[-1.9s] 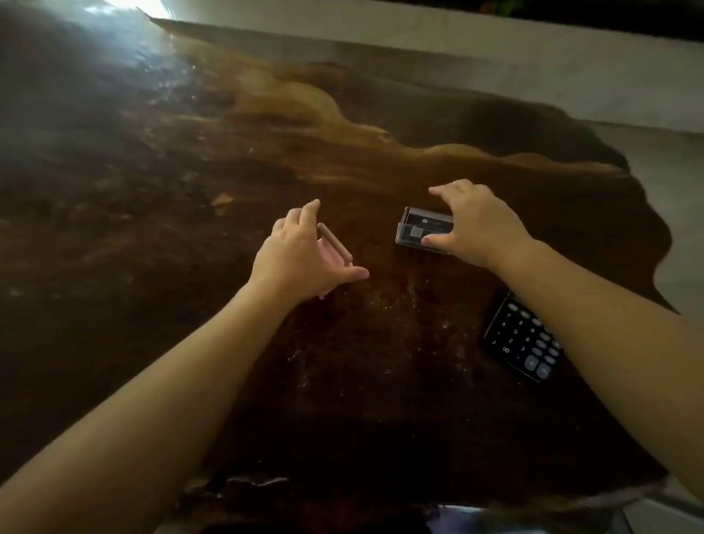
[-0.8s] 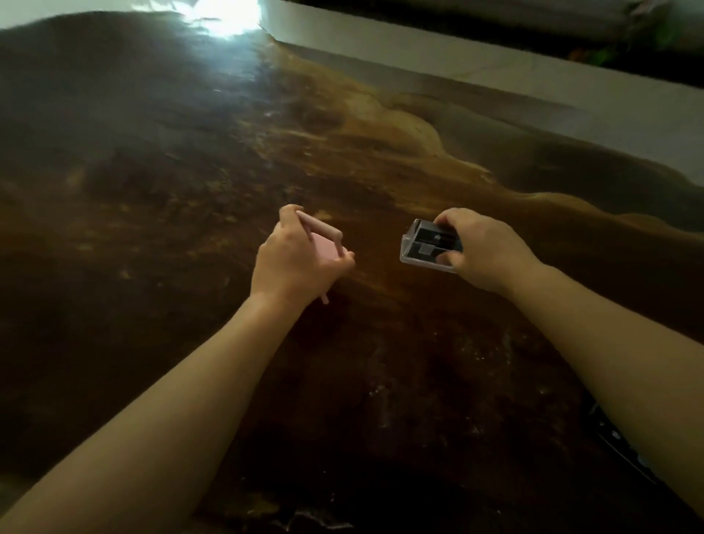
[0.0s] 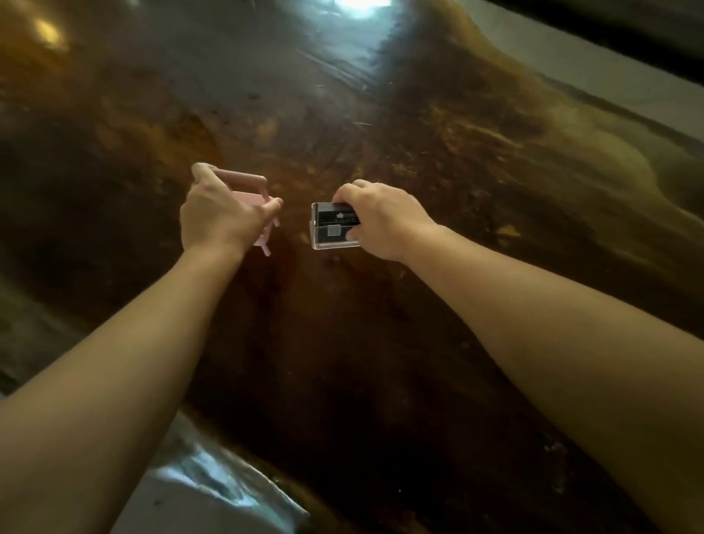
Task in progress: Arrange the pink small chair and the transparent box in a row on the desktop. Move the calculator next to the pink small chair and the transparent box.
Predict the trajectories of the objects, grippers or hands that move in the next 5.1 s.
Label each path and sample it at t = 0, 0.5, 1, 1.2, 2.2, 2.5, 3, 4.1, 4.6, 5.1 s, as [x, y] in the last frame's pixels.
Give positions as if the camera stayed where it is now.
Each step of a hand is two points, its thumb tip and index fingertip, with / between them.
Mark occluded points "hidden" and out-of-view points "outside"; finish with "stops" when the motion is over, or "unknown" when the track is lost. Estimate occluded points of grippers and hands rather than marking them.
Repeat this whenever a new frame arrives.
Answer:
small pink chair: [246, 201] [234, 216] [234, 228] stops
transparent card box: [337, 226] [304, 247] [319, 246] stops
black calculator: outside outside outside outside outside outside [655, 377] [393, 245] [387, 243] [387, 243]
left hand: [282, 196]/[223, 172] [268, 208]/[203, 191] [378, 249]/[349, 198] [480, 319]/[455, 245] outside outside [534, 414]/[488, 312] [352, 354]/[292, 292] [382, 331]/[326, 264] [635, 499]/[599, 362]
right hand: [349, 232]/[335, 201] [314, 253]/[299, 214] [384, 260]/[406, 198] [510, 300]/[541, 242] outside outside outside/[692, 331] [411, 203]/[397, 200] [426, 246]/[448, 202] outside

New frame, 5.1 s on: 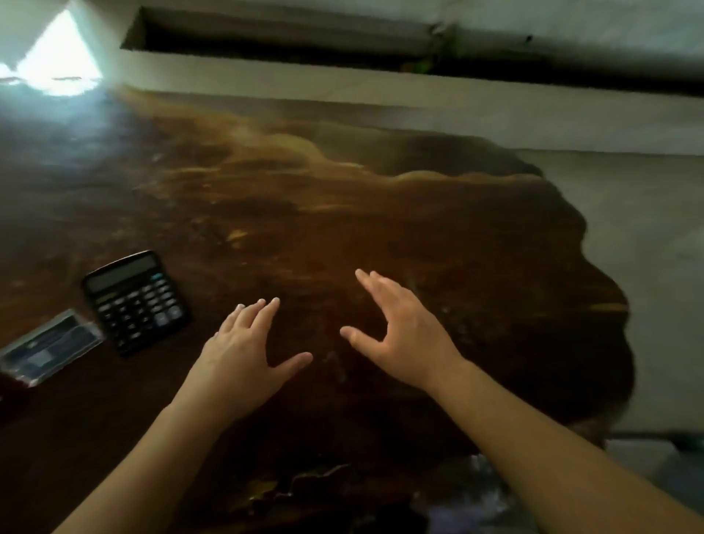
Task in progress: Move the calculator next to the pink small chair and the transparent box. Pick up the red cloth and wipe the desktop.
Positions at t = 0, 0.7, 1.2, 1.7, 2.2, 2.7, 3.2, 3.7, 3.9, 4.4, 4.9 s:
red cloth: hidden outside outside outside [615, 446] [361, 389] [284, 342] [282, 326] [266, 299] [381, 274] [541, 294]
left hand: [312, 355]/[277, 292] outside outside outside outside [347, 416]/[338, 402] [219, 347]/[188, 326] [192, 395]/[149, 365] [189, 387]/[147, 356] [276, 352]/[245, 316] [394, 308]/[374, 273]
right hand: [344, 329]/[359, 267] outside outside outside outside [444, 410]/[428, 404] [312, 334]/[320, 303] [205, 365]/[209, 327] [204, 331]/[200, 299] [349, 280]/[352, 256] [512, 285]/[519, 269]

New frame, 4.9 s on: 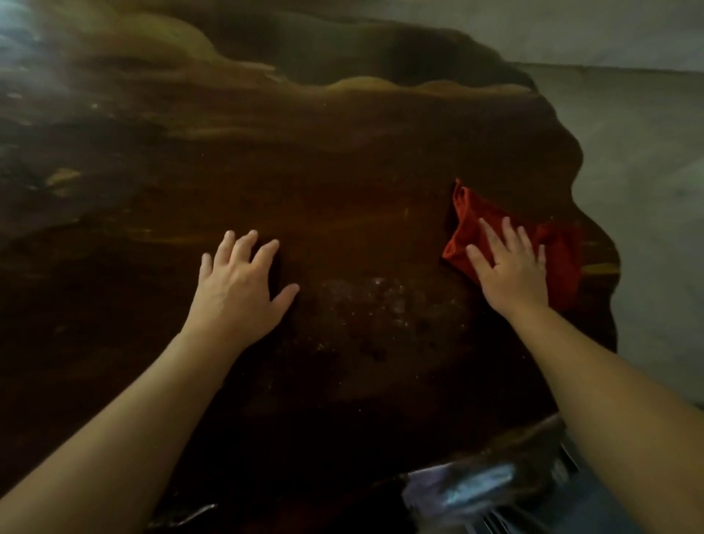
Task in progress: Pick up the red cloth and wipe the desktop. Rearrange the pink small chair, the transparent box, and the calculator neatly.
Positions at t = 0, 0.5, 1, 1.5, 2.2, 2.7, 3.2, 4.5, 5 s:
red cloth: [514, 249] [428, 280] [118, 386] [88, 421] [459, 358] [517, 391] [322, 422] [193, 439] [193, 439]
left hand: [299, 284]/[274, 233] [224, 325]/[185, 265] outside outside [292, 391]/[268, 328] [311, 406]/[288, 342] [89, 495]/[43, 442] outside outside
right hand: [471, 245]/[485, 221] [366, 292]/[383, 254] outside outside [415, 389]/[425, 341] [463, 413]/[478, 367] [213, 517]/[222, 441] outside outside

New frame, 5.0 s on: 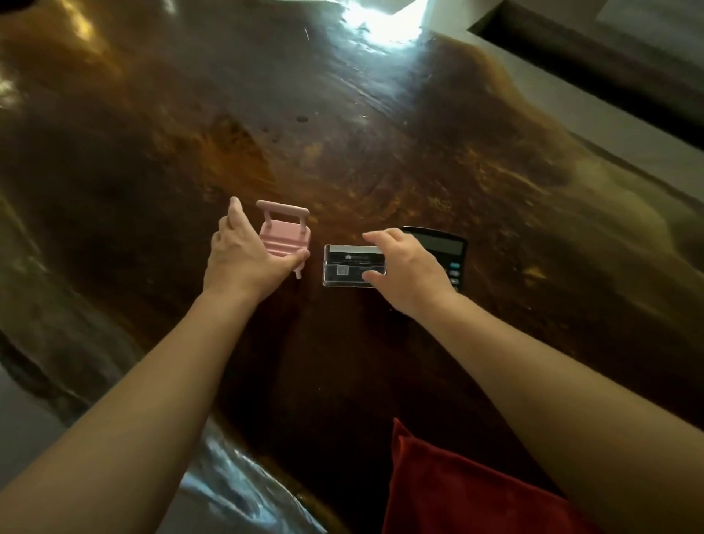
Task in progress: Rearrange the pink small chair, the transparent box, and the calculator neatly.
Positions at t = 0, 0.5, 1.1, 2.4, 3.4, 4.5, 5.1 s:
small pink chair: [284, 235] [285, 235] [361, 226] [630, 329] [559, 305] [620, 345] [624, 341]
transparent card box: [353, 266] [339, 267] [435, 264] outside outside stops
left hand: [307, 256]/[233, 198] [313, 257]/[256, 210] [407, 254]/[355, 206] [681, 375]/[631, 309] [507, 308]/[442, 249] [569, 336]/[548, 286] [470, 300]/[439, 253]
right hand: [365, 272]/[367, 230] [339, 274]/[338, 242] [431, 271]/[436, 240] [692, 395]/[701, 365] [619, 293]/[633, 262] [633, 340]/[619, 337] [637, 271]/[656, 241]

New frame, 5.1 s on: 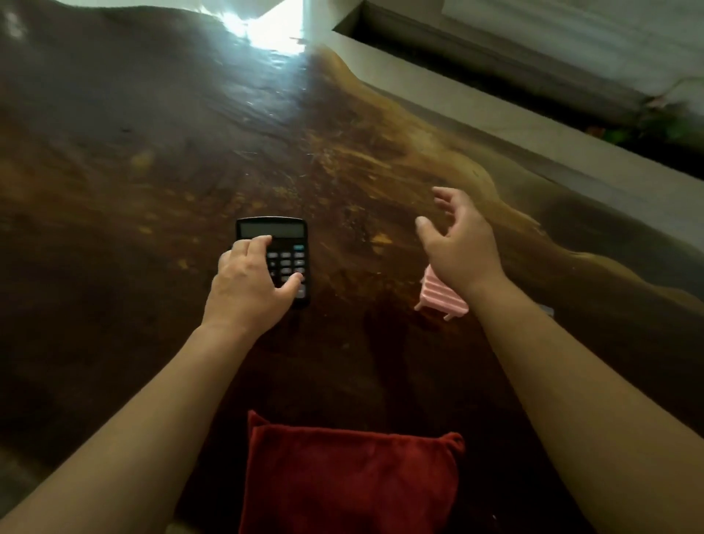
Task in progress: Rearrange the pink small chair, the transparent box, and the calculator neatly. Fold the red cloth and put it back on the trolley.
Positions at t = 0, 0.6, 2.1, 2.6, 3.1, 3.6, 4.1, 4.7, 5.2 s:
small pink chair: [441, 293] [441, 293] [441, 293] [457, 285] stops
black calculator: [278, 257] [269, 261] [652, 361] [605, 362] [589, 355] stops
red cloth: [350, 484] [350, 484] [350, 484] [350, 484] [350, 484] [350, 484] [350, 484] [341, 480] [370, 469]
left hand: [298, 275]/[263, 236] [208, 290]/[162, 253] [496, 356]/[470, 318] [449, 320]/[460, 302] [438, 306]/[450, 291] [443, 361]/[418, 302] [358, 424]/[322, 367] [305, 473]/[259, 445] [334, 440]/[336, 436]
right hand: [420, 215]/[434, 187] [268, 234]/[274, 209] [669, 320]/[662, 317] [619, 324]/[608, 317] [602, 320]/[589, 311] [624, 325]/[631, 301] [545, 433]/[551, 397] [399, 474]/[443, 465] [454, 510]/[446, 493]

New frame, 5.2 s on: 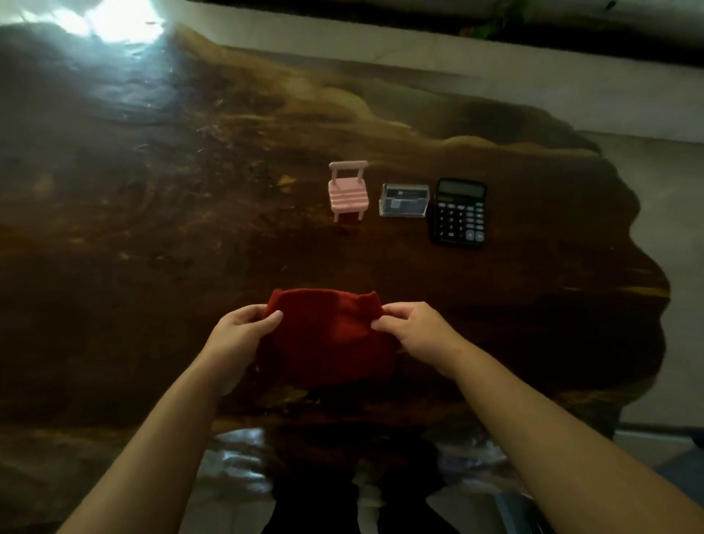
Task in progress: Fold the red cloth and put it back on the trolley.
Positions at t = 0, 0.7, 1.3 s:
red cloth: [327, 336] [598, 285] outside
left hand: [283, 313]/[286, 314] [594, 183]/[610, 190] outside
right hand: [372, 321]/[366, 315] outside outside

